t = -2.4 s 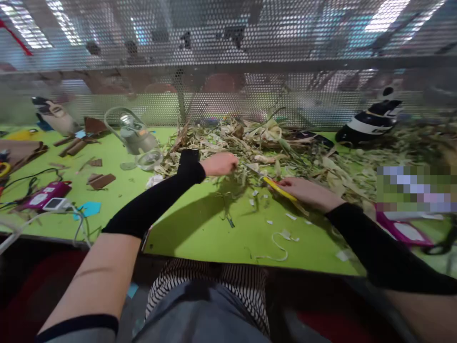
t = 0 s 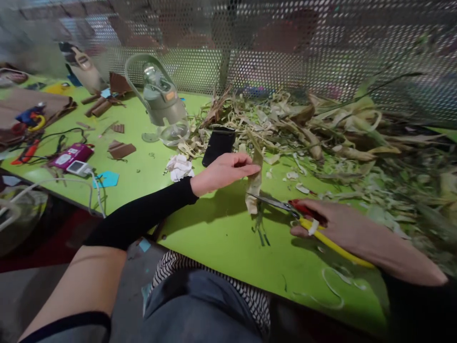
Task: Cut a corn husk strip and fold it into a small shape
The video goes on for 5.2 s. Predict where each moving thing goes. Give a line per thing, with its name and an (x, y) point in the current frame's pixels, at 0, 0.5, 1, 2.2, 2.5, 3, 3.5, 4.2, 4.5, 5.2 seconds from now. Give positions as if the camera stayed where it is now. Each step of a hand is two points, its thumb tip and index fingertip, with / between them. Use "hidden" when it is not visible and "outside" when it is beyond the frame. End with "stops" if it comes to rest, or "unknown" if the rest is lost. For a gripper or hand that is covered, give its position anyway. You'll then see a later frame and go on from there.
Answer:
scissors with red and yellow handles: (301, 217) (320, 211) (339, 203) (322, 205) (350, 194) (354, 198) stops
pale green corn husk strip: (255, 178) (259, 189) (253, 174) (257, 187) (260, 178) (275, 181) (276, 185) (285, 189) (275, 184) (282, 179)
left hand: (262, 167)/(247, 175) (273, 185)/(250, 189) (257, 173)/(246, 181) (261, 184)/(242, 187) (268, 173)/(254, 183) (282, 198)/(273, 189) (283, 199)/(274, 191) (287, 206)/(277, 188) (285, 203)/(270, 189) (283, 192)/(270, 198)

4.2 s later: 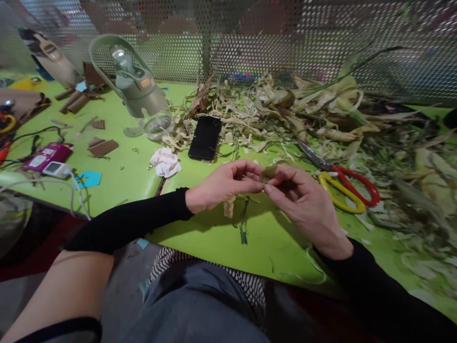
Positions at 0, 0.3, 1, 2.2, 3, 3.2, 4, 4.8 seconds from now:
pale green corn husk strip: (268, 173) (259, 169) (266, 164) (278, 163) (271, 173) (267, 172) (275, 172) (285, 166)
left hand: (271, 190)/(261, 174) (269, 187)/(255, 175) (267, 177)/(255, 184) (267, 193)/(274, 182) (263, 193)/(267, 189) (265, 191)/(264, 189) (260, 192)/(264, 192) (265, 192)/(267, 194)
right hand: (263, 183)/(269, 183) (262, 182)/(271, 176) (259, 187)/(259, 184) (273, 184)/(271, 185) (269, 188)/(269, 196) (266, 190)/(265, 189) (268, 194)/(263, 197) (268, 190)/(267, 194)

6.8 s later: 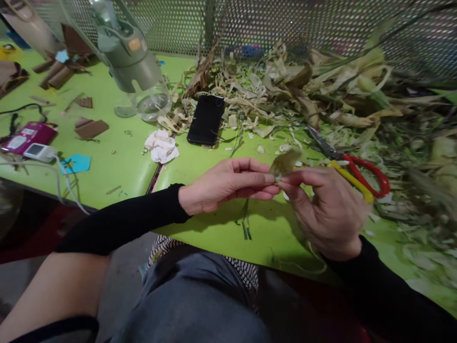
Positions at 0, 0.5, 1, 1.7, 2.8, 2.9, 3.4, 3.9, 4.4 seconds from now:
pale green corn husk strip: (283, 165) (300, 177) (270, 194) (283, 176) (297, 188) (273, 186) (297, 181) (286, 183) (274, 178)
left hand: (282, 177)/(269, 175) (290, 180)/(269, 175) (292, 192)/(269, 179) (294, 178)/(267, 180) (275, 183)/(267, 182) (281, 178)/(265, 180) (274, 181)/(262, 184) (271, 181)/(267, 180) (276, 184)/(266, 175)
right hand: (278, 178)/(277, 184) (275, 179)/(280, 176) (271, 182)/(282, 175) (279, 180)/(279, 179) (271, 181)/(277, 177) (268, 181)/(275, 177) (267, 178)/(273, 181) (266, 176)/(275, 184) (267, 175)/(274, 180)

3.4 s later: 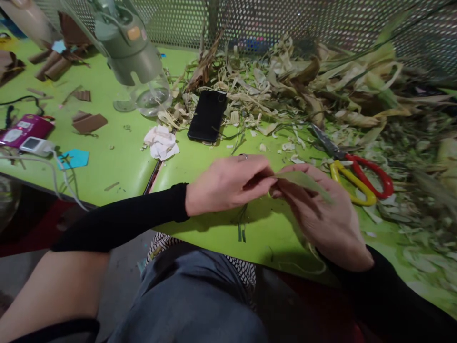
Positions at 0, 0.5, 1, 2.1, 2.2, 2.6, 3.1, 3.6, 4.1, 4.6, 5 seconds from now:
pale green corn husk strip: (300, 181) (289, 183) (276, 177) (272, 177) (277, 174) (281, 176) (271, 181) (283, 182) (284, 196) (261, 165) (262, 172)
left hand: (277, 181)/(263, 183) (274, 180)/(269, 179) (279, 183)/(268, 174) (279, 176)/(264, 176) (283, 177)/(268, 175) (274, 177)/(269, 173) (263, 179)/(273, 178) (265, 182)/(277, 183) (278, 192)/(292, 196) (264, 162)/(260, 161) (265, 161)/(259, 160)
right hand: (269, 177)/(275, 180) (268, 175)/(277, 183) (270, 174)/(276, 179) (263, 179)/(276, 177) (266, 176)/(276, 177) (270, 175)/(271, 176) (268, 180)/(274, 178) (273, 181)/(278, 178) (266, 178)/(273, 180) (266, 180)/(262, 179) (261, 188)/(258, 190)

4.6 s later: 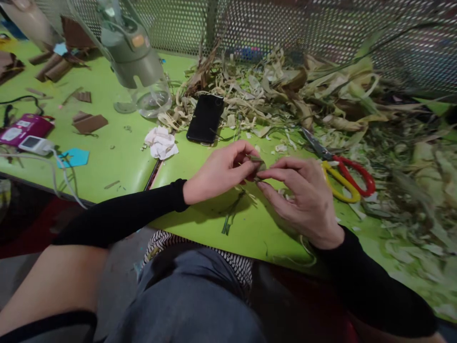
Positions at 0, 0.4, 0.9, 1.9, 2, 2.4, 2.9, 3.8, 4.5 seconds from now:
pale green corn husk strip: (256, 164) (258, 170) (257, 167) (257, 173) (249, 169) (251, 176) (251, 172) (260, 162) (267, 182)
left hand: (259, 161)/(255, 160) (260, 160)/(255, 160) (256, 155)/(253, 154) (275, 172)/(258, 173) (276, 172)/(257, 174) (275, 176)/(263, 175) (270, 175)/(264, 179) (265, 172)/(261, 178) (268, 178)/(257, 177)
right hand: (261, 179)/(257, 177) (257, 186)/(254, 188) (260, 181)/(258, 184) (271, 177)/(265, 180) (270, 176)/(264, 176) (267, 177)/(261, 178) (272, 184)/(261, 186) (268, 176)/(265, 179) (266, 178)/(266, 182)

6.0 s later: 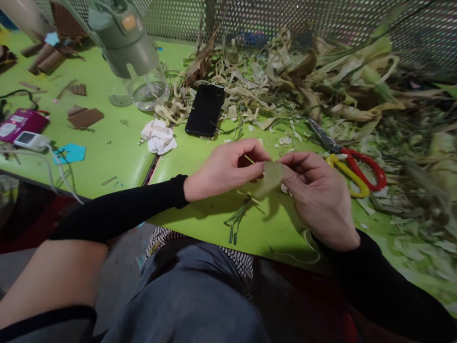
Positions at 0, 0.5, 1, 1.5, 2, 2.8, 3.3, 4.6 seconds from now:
pale green corn husk strip: (270, 178) (256, 167) (288, 168) outside (268, 326) (253, 332) (258, 322) (258, 331)
left hand: (279, 171)/(265, 167) (279, 166)/(260, 169) (277, 171)/(278, 172) (308, 312)/outside (254, 292)/(235, 313) (250, 294)/(229, 297) (250, 300)/(242, 296) (256, 323)/(243, 308)
right hand: (266, 165)/(274, 167) (264, 168)/(271, 168) (280, 176)/(289, 175) outside/(321, 313) outside/(267, 321) outside/(250, 324) outside/(254, 308) outside/(257, 326)

